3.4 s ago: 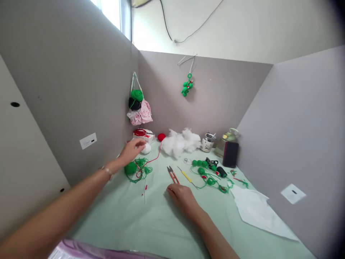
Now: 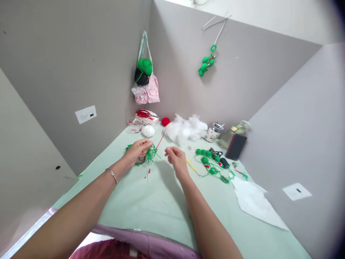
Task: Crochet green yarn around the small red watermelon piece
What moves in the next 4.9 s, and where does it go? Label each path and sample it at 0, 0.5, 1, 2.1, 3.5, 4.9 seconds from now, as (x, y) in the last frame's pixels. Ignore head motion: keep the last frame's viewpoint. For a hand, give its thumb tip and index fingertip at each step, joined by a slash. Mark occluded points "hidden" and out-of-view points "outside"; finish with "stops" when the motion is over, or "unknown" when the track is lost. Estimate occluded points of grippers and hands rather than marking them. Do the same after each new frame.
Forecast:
green yarn: (149, 153) (152, 152) (153, 149) (154, 155) (155, 158) (160, 155)
left hand: (154, 142)/(151, 147) (151, 140)/(154, 140) (150, 139)/(151, 138) (159, 149)/(159, 149) (161, 152)/(158, 148) (160, 151)/(158, 152)
right hand: (167, 148)/(165, 152) (163, 152)/(162, 155) (173, 146)/(172, 148) (172, 144)/(168, 151) (162, 153)/(158, 152) (171, 149)/(172, 149)

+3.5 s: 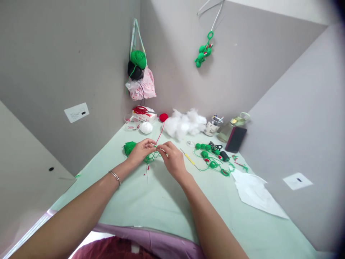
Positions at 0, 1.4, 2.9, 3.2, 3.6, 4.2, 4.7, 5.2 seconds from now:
left hand: (158, 148)/(156, 145) (157, 147)/(156, 148) (154, 141)/(151, 142) (152, 140)/(149, 142) (152, 140)/(149, 141) (155, 144)/(152, 146) stops
right hand: (159, 149)/(156, 149) (169, 145)/(170, 144) (165, 151)/(163, 152) (172, 145)/(171, 147) (173, 143)/(173, 145) (175, 140)/(174, 142) (160, 152)/(158, 150) (169, 142)/(168, 144)

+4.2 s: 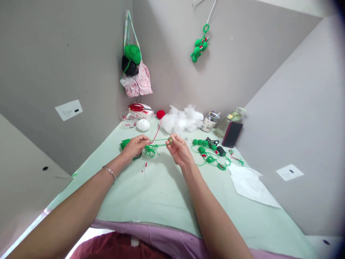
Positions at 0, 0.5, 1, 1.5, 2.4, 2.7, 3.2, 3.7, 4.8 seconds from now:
green yarn: (151, 150) (150, 151) (154, 150) (154, 154) (154, 155) (154, 155) (153, 153) (151, 146) (146, 143)
left hand: (152, 141)/(149, 143) (153, 141)/(150, 144) (153, 139)/(152, 143) (159, 150)/(158, 152) (156, 153)/(152, 156) (156, 152)/(153, 155) (155, 146)/(155, 152) (151, 139)/(154, 142) (135, 131)/(140, 129)
right hand: (171, 136)/(171, 139) (157, 149)/(155, 147) (166, 138)/(165, 141) (166, 141)/(166, 142) (177, 136)/(179, 136) (181, 133)/(183, 133) (176, 135)/(176, 125) (154, 147)/(156, 148) (188, 133)/(191, 133)

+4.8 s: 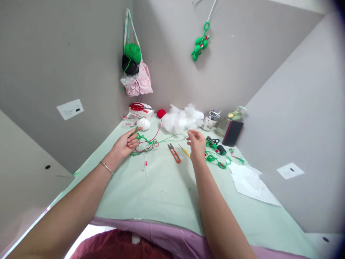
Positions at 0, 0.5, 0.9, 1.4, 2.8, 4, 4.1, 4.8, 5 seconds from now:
green yarn: (147, 142) (150, 148) (149, 151) (151, 152) (132, 135) (167, 156) (170, 158) (168, 160) (168, 162)
left hand: (136, 130)/(140, 128) (147, 136)/(152, 137) (146, 135)/(152, 137) (150, 137)/(154, 140) (128, 127)/(126, 124) (166, 145)/(175, 150) (167, 146)/(174, 152) (171, 153)/(169, 155) (171, 156)/(169, 152)
right hand: (189, 131)/(191, 132) (158, 142)/(155, 142) (150, 156)/(153, 156) (157, 142)/(157, 144) (238, 140)/(235, 144) (173, 154)/(172, 158) (175, 152)/(173, 156) (176, 151)/(175, 153) (176, 151)/(175, 153)

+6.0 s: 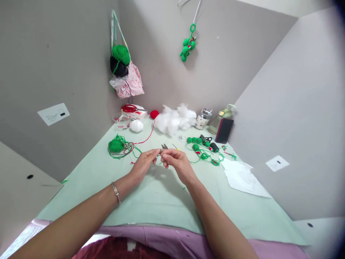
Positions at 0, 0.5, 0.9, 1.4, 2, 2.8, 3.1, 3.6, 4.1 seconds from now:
metal sewing needle: hidden hidden (150, 159) (156, 154) hidden hidden hidden hidden hidden
left hand: (160, 149)/(164, 158) (158, 150)/(162, 149) (160, 154)/(167, 149) (159, 154)/(167, 149) (159, 155)/(167, 151) (158, 155)/(166, 151) (159, 155)/(167, 151) (159, 156)/(166, 151) (160, 156)/(166, 154)

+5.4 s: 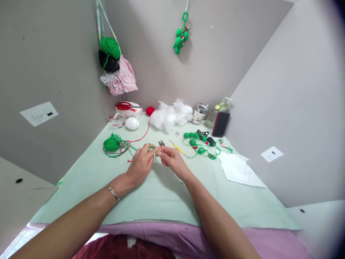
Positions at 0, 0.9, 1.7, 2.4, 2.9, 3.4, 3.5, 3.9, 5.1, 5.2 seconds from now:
green yarn: (156, 155) (157, 153) (154, 150) (153, 152) (130, 123) (136, 114) (138, 115) (144, 117) (182, 150) (183, 150)
orange thread snips: (162, 145) (162, 145) (162, 145) (162, 145) (163, 146) (151, 141) (142, 139) (138, 144) (166, 164) (166, 164)
metal sewing needle: hidden (150, 149) hidden hidden hidden (161, 74) (165, 77) (163, 78) hidden hidden
left hand: (153, 154)/(163, 149) (156, 149)/(156, 149) (151, 152)/(149, 154) (155, 154)/(158, 150) (146, 100)/(151, 106) (156, 81)/(159, 89) (159, 84)/(162, 93) (156, 86)/(160, 94) (168, 154)/(164, 162) (168, 155)/(165, 163)
right hand: (159, 152)/(159, 156) (159, 152)/(159, 158) (164, 151)/(162, 153) (161, 154)/(160, 158) (161, 150)/(163, 146) (150, 142)/(150, 148) (139, 141)/(141, 144) (139, 147)/(140, 149) (221, 132)/(223, 135) (222, 132)/(224, 135)

